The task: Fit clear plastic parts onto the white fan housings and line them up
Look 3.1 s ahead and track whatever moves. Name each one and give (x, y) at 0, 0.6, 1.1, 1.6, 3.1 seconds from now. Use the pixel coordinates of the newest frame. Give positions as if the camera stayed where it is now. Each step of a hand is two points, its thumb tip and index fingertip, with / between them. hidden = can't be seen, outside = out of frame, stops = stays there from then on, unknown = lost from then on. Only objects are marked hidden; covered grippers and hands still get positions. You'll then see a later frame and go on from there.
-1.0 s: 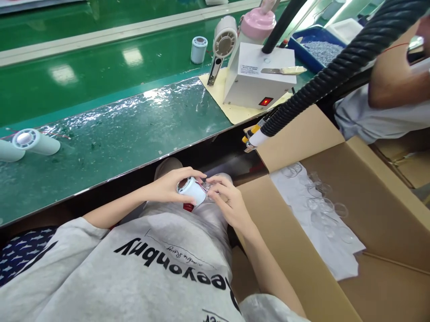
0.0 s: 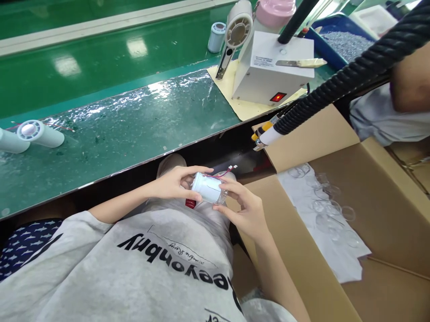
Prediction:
white fan housing with wires: (207, 188) (206, 195) (208, 197) stops
clear plastic cover: (218, 191) (219, 198) (222, 199) stops
left hand: (204, 203)/(215, 173) (201, 215)/(223, 183) (200, 216)/(226, 184) (200, 218)/(226, 185) (205, 214)/(221, 180)
right hand: (210, 205)/(214, 188) (211, 212)/(217, 189) (219, 209)/(219, 188) (223, 199)/(216, 191) (210, 211)/(220, 189)

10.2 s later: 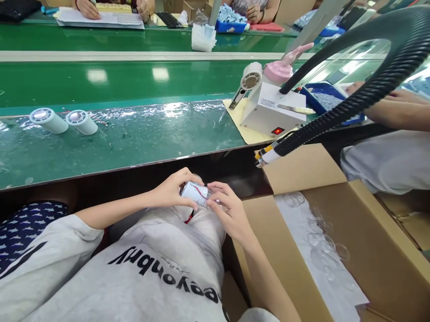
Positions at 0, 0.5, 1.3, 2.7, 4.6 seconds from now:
white fan housing with wires: (195, 193) (200, 195) (199, 206) (196, 203) (204, 212)
clear plastic cover: (210, 198) (213, 199) (213, 210) (217, 212) (336, 255)
left hand: (202, 209)/(204, 187) (200, 209)/(208, 185) (192, 226)/(212, 194) (190, 221)/(206, 192) (210, 200)/(211, 207)
right hand: (205, 200)/(206, 208) (207, 210)/(207, 200) (207, 220)/(209, 199) (223, 206)/(217, 205) (348, 249)/(319, 247)

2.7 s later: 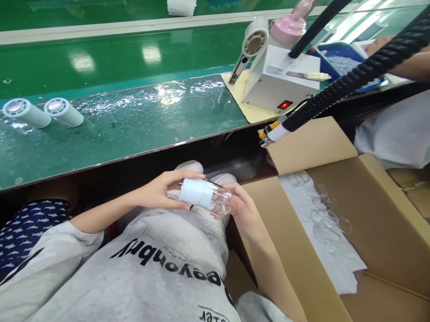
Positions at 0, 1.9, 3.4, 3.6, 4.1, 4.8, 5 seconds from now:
white fan housing with wires: (197, 192) (206, 200) (203, 188) (204, 186) (205, 176) (213, 173) (215, 173)
clear plastic cover: (220, 200) (343, 232) (219, 190) (218, 190) (219, 179) (225, 175) (226, 175)
left hand: (191, 212)/(206, 180) (211, 188)/(213, 194) (202, 205)/(213, 177) (205, 197)/(210, 173) (202, 193)/(216, 162) (206, 192)/(225, 159) (207, 192)/(227, 158)
right hand: (226, 194)/(219, 193) (357, 225)/(325, 224) (219, 184)/(223, 198) (210, 201)/(209, 189) (213, 190)/(214, 172) (225, 176)/(222, 166) (229, 170)/(223, 168)

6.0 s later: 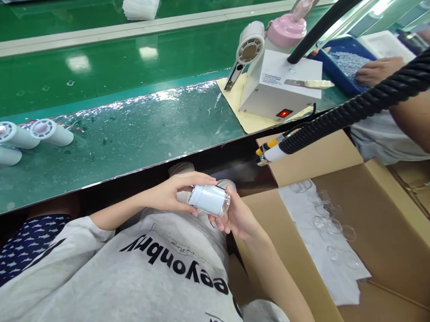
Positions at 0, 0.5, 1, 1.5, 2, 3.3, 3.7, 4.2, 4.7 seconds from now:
white fan housing with wires: (208, 199) (214, 190) (235, 195) (235, 204) (231, 203) (218, 203) (219, 204) (217, 209) (217, 211)
clear plastic cover: (221, 204) (226, 194) (255, 208) (261, 214) (257, 214) (240, 215) (237, 214) (227, 214) (229, 216)
left hand: (198, 219)/(218, 185) (210, 211)/(224, 176) (229, 211)/(247, 193) (224, 218)/(236, 224) (223, 223)/(242, 212) (225, 200)/(223, 192) (214, 201)/(227, 186) (208, 229)/(227, 189) (203, 231)/(225, 190)
right hand: (220, 180)/(204, 203) (232, 189)/(216, 187) (270, 198)/(242, 198) (272, 206)/(245, 207) (275, 205)/(240, 206) (258, 210)/(227, 211) (249, 209)/(227, 210) (235, 209)/(216, 204) (237, 212)/(218, 207)

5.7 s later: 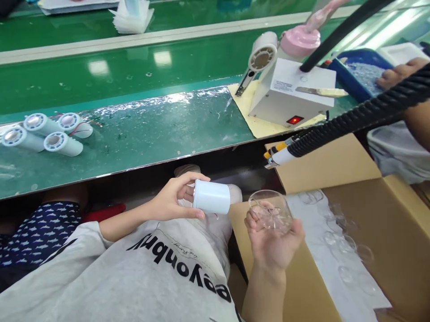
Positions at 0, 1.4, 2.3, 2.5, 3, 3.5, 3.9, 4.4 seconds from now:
white fan housing with wires: (63, 144) (63, 144) (102, 160) (154, 192) (194, 187) (197, 191) (194, 182) (208, 192)
clear plastic cover: (270, 213) hidden hidden (195, 194) (211, 192) (211, 193) (207, 187) (221, 197)

